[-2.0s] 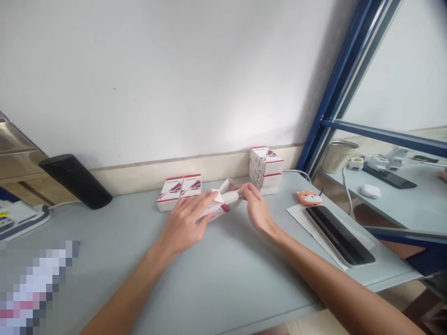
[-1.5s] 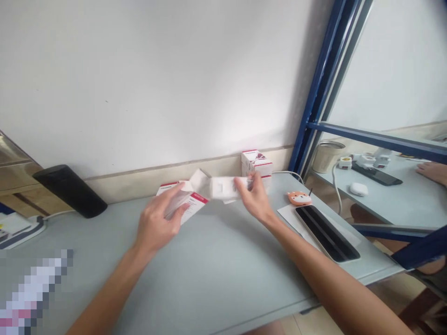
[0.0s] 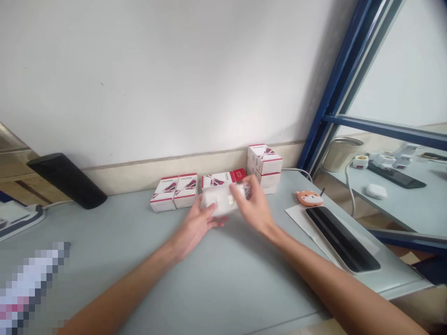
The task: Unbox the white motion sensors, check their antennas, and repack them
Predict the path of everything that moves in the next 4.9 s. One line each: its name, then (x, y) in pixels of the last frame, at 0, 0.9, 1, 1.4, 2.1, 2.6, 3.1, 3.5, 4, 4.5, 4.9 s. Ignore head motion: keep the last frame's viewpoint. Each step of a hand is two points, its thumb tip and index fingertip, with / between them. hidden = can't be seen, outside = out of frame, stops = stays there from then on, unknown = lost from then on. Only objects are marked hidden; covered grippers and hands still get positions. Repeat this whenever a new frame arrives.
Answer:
white motion sensor with antenna: (221, 200) (212, 212) (214, 213) (207, 211) (209, 214) (210, 215) (201, 212) (203, 220) (207, 232) (193, 234) (193, 231)
clear plastic bag: (225, 199) (219, 208) (221, 200) (216, 167) (210, 168) stops
left hand: (217, 205)/(216, 194) (197, 207)/(207, 203) (198, 207)/(207, 205) (200, 213)/(201, 207) (200, 216)/(199, 209) (201, 216)/(200, 210) (199, 211)/(204, 202) (208, 219)/(207, 204) (204, 223)/(216, 225) unknown
right hand: (233, 187)/(243, 190) (229, 194)/(235, 194) (235, 189)/(240, 189) (234, 174)/(242, 174) (224, 168)/(217, 166) (215, 174)/(218, 178) (216, 173)/(211, 164) (210, 200)/(206, 197) (228, 185)/(228, 197) (271, 152)/(270, 165) (275, 148)/(275, 156)

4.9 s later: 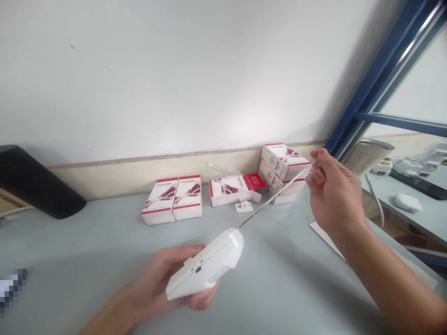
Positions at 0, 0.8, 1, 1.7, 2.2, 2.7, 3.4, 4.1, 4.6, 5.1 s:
white motion sensor with antenna: (206, 264) (198, 263) (196, 269) (199, 275) (192, 284) (198, 275) (190, 275) (203, 245) (225, 231) (246, 205)
left hand: (205, 253)/(223, 277) (196, 250)/(208, 269) (197, 249)/(214, 269) (198, 266)/(218, 266) (201, 271)/(220, 273) (202, 263)/(219, 270) (197, 264)/(219, 268) (205, 229)/(211, 260) (209, 219)/(208, 212) (203, 171)/(216, 170)
right hand: (318, 149)/(312, 159) (326, 142)/(317, 152) (324, 145)/(313, 161) (245, 201)/(253, 215) (222, 238)/(233, 248) (238, 218)/(245, 226) (268, 188)/(273, 203) (226, 239)/(211, 227) (223, 235)/(228, 197) (245, 206)/(254, 177)

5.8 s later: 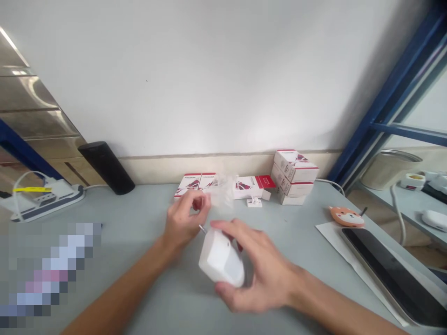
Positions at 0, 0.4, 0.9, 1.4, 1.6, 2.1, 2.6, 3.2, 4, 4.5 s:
white motion sensor with antenna: (221, 259) (236, 231) (241, 222) (239, 211) (233, 204) (233, 208) (237, 206) (233, 207) (231, 199) (229, 208)
clear plastic bag: (222, 192) (213, 192) (213, 190) (222, 190) (230, 183) (232, 194) (239, 200) (231, 203) (234, 199) (232, 208)
left hand: (206, 196)/(204, 202) (215, 208)/(216, 213) (221, 215)/(225, 218) (226, 221)/(234, 216) (225, 217)/(230, 210) (227, 215)/(222, 209) (234, 223)/(231, 204) (231, 212)/(236, 210) (231, 214)/(208, 181) (226, 204)/(222, 205)
right hand: (220, 282)/(210, 223) (230, 239)/(237, 208) (231, 228)/(246, 193) (229, 226)/(242, 193) (243, 210)/(242, 198) (243, 215)/(239, 208) (238, 230)/(236, 215) (235, 229)/(234, 218) (251, 196)/(253, 198) (247, 199)/(254, 213)

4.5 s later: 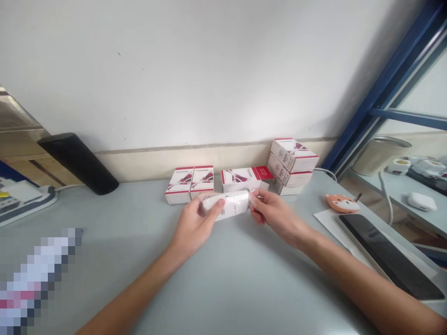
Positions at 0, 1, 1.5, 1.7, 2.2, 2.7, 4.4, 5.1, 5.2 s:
white motion sensor with antenna: (227, 204) (225, 200) (222, 224) (249, 194) (317, 155) (260, 184) (221, 212) (229, 223) (230, 221)
white and red cardboard sensor box: (240, 179) (240, 179) (240, 179) (240, 179) (237, 161) (222, 220) (224, 215) (231, 223) (231, 221)
clear plastic bag: (230, 203) (226, 200) (222, 224) (249, 194) (317, 155) (260, 184) (221, 210) (229, 222) (230, 220)
left hand: (223, 200)/(219, 200) (217, 195)/(212, 220) (231, 198)/(228, 204) (252, 181)/(247, 190) (244, 167)/(239, 155) (215, 209)/(229, 212) (229, 231)/(205, 206) (233, 242)/(218, 230) (233, 243)/(218, 230)
right hand: (246, 193)/(254, 207) (249, 195)/(253, 208) (221, 263)/(222, 193) (238, 215)/(241, 172) (287, 159)/(352, 129) (255, 203)/(263, 160) (256, 193)/(253, 197) (248, 205)/(245, 208) (249, 205)/(242, 198)

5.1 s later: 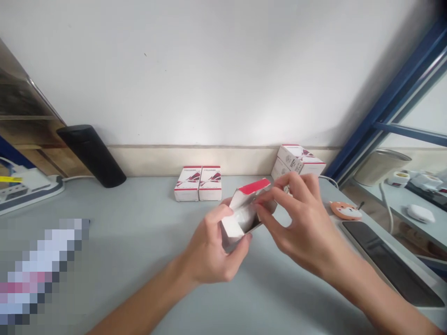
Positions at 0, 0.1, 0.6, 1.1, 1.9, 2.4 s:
white motion sensor with antenna: (244, 218) (244, 216) (233, 203) (234, 206) hidden hidden
white and red cardboard sensor box: (242, 220) (242, 217) (234, 209) (237, 214) (229, 210) (235, 213)
clear plastic bag: (244, 217) (244, 215) (232, 203) (234, 205) hidden hidden
small white mounting bracket: hidden hidden (262, 198) (255, 197) (235, 200) (233, 206)
left hand: (245, 237)/(236, 222) (245, 238)/(236, 223) (236, 222)/(220, 188) (241, 231)/(222, 202) (229, 221)/(236, 199) (230, 223)/(229, 201)
right hand: (261, 203)/(258, 205) (262, 202)/(256, 195) (264, 203)/(259, 193) (270, 202)/(265, 195) (249, 199)/(244, 192) (244, 202)/(249, 207)

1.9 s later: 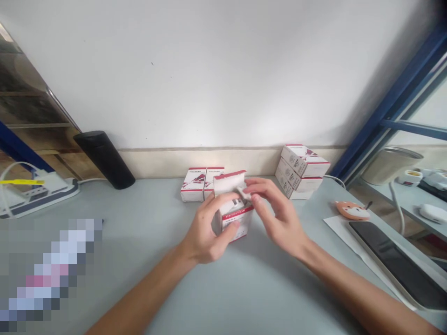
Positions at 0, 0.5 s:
right hand: (253, 199)/(247, 192) (248, 202)/(253, 206)

